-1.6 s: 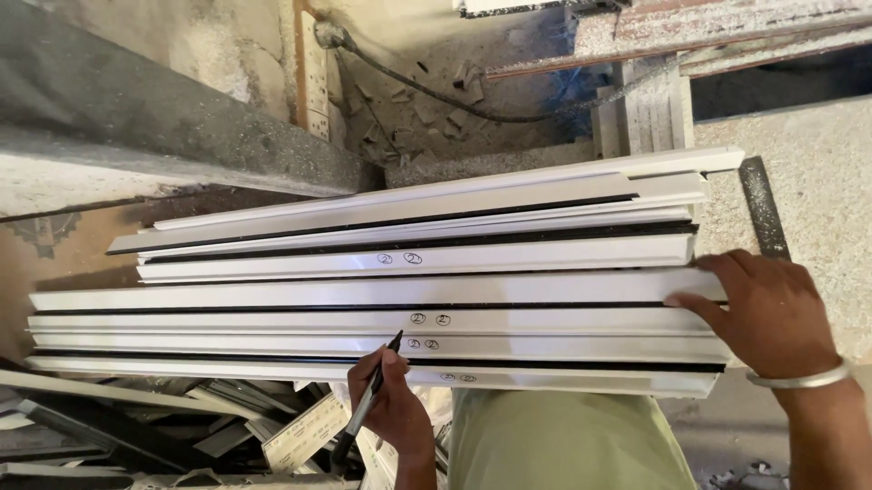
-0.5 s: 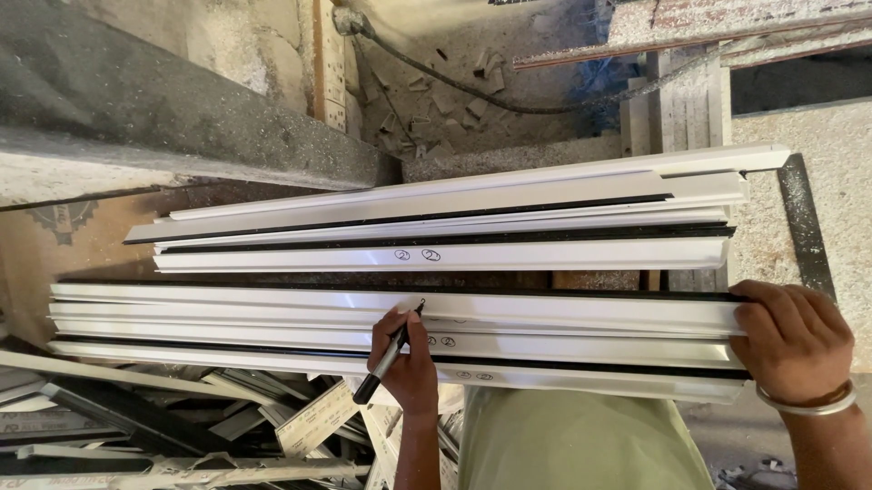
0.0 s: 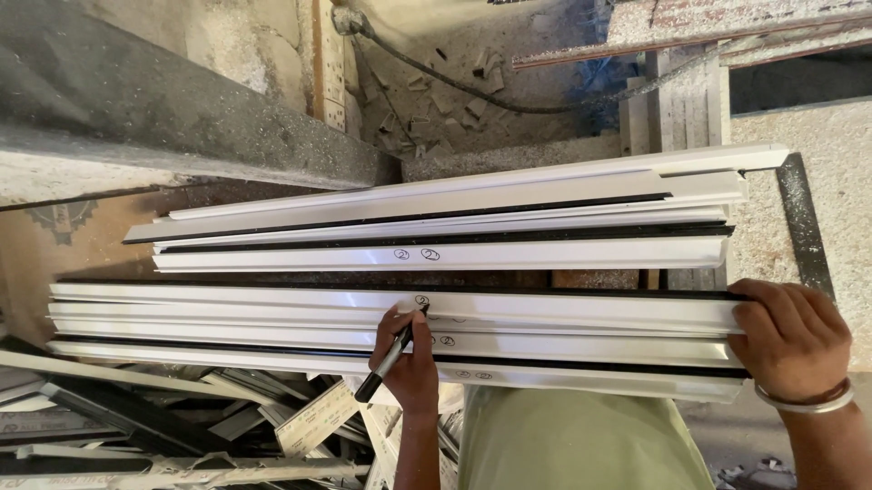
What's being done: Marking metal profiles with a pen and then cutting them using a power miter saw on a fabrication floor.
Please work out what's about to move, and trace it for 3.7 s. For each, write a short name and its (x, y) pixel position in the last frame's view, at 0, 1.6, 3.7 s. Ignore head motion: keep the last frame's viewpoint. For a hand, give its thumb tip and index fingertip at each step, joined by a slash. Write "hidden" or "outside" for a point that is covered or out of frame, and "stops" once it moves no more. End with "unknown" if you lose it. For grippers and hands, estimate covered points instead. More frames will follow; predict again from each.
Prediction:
black marker pen: (391, 354) (371, 386) hidden
left hand: (416, 317)/(412, 315) (393, 344)/(392, 343) (674, 312)/(672, 305)
right hand: (741, 308)/(747, 314) (724, 306)/(731, 299) (703, 480)/(708, 475)

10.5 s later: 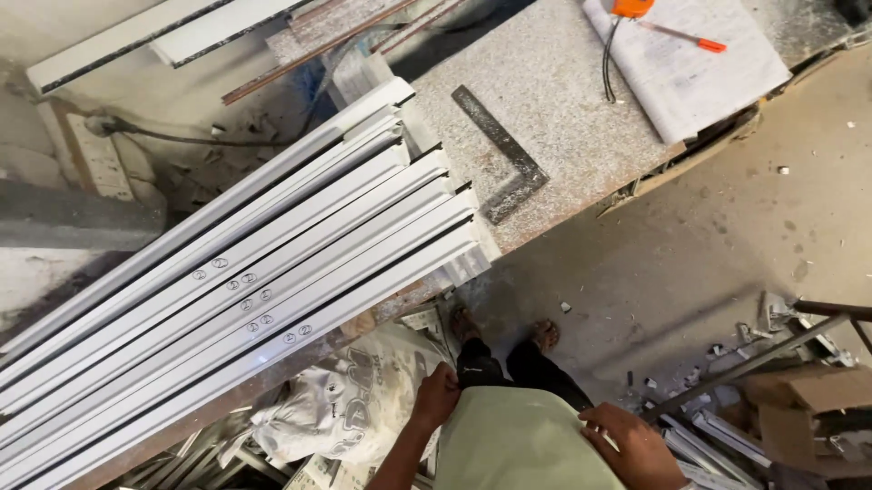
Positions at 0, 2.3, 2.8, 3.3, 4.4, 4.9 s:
left hand: (467, 388)/(457, 380) outside unknown

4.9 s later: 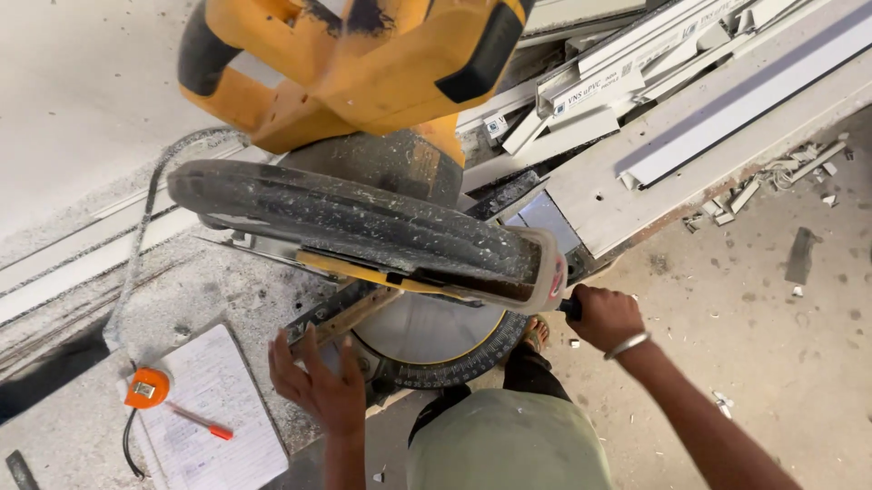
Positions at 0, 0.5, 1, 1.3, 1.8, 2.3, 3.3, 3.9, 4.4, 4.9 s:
yellow and black miter saw: (375, 211) (356, 230) (325, 279) (347, 292) (386, 223) (425, 247) (428, 230) (420, 234) (454, 232) (428, 226)
left hand: (346, 337)/(309, 328) (346, 334)/(323, 333) (344, 357)/(301, 348) (326, 356)/(308, 361) (320, 315)/(298, 305) (346, 319)/(307, 298) (353, 308)/(322, 289) (366, 318)/(320, 297) (361, 327)/(315, 304) (364, 330)/(314, 307)
right hand: (567, 331)/(576, 321) (572, 343)/(597, 303) (550, 337)/(566, 318) (532, 341)/(541, 355) (522, 361)/(523, 374) (413, 391)/(406, 405) (394, 372)/(387, 378) (388, 374)/(379, 385) (404, 373)/(393, 376) (357, 423)/(392, 401)

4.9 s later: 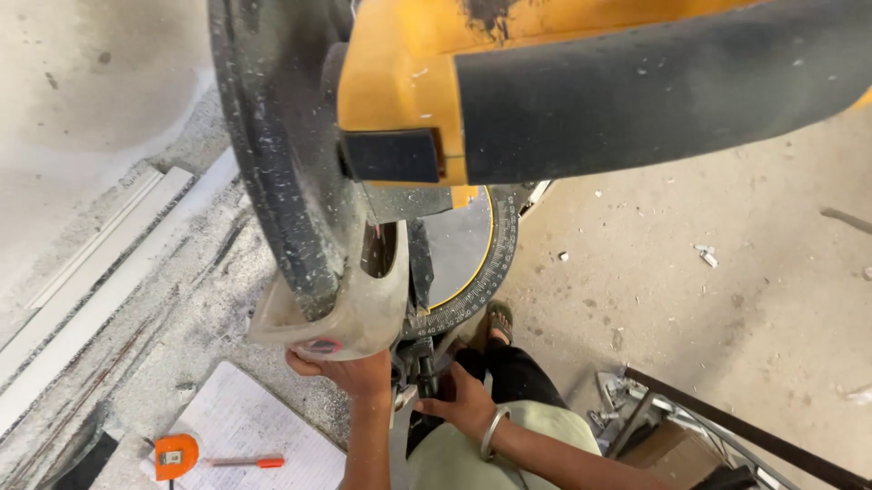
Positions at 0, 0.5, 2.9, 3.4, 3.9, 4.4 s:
yellow and black miter saw: (381, 150) (414, 204) stops
left hand: (377, 314)/(316, 314) (237, 301)/(224, 295) (318, 106)/(324, 100) (240, 102)/(220, 72) (263, 233)/(236, 220) (366, 315)/(345, 296)
right hand: (420, 407)/(441, 373) (453, 406)/(474, 382) unknown

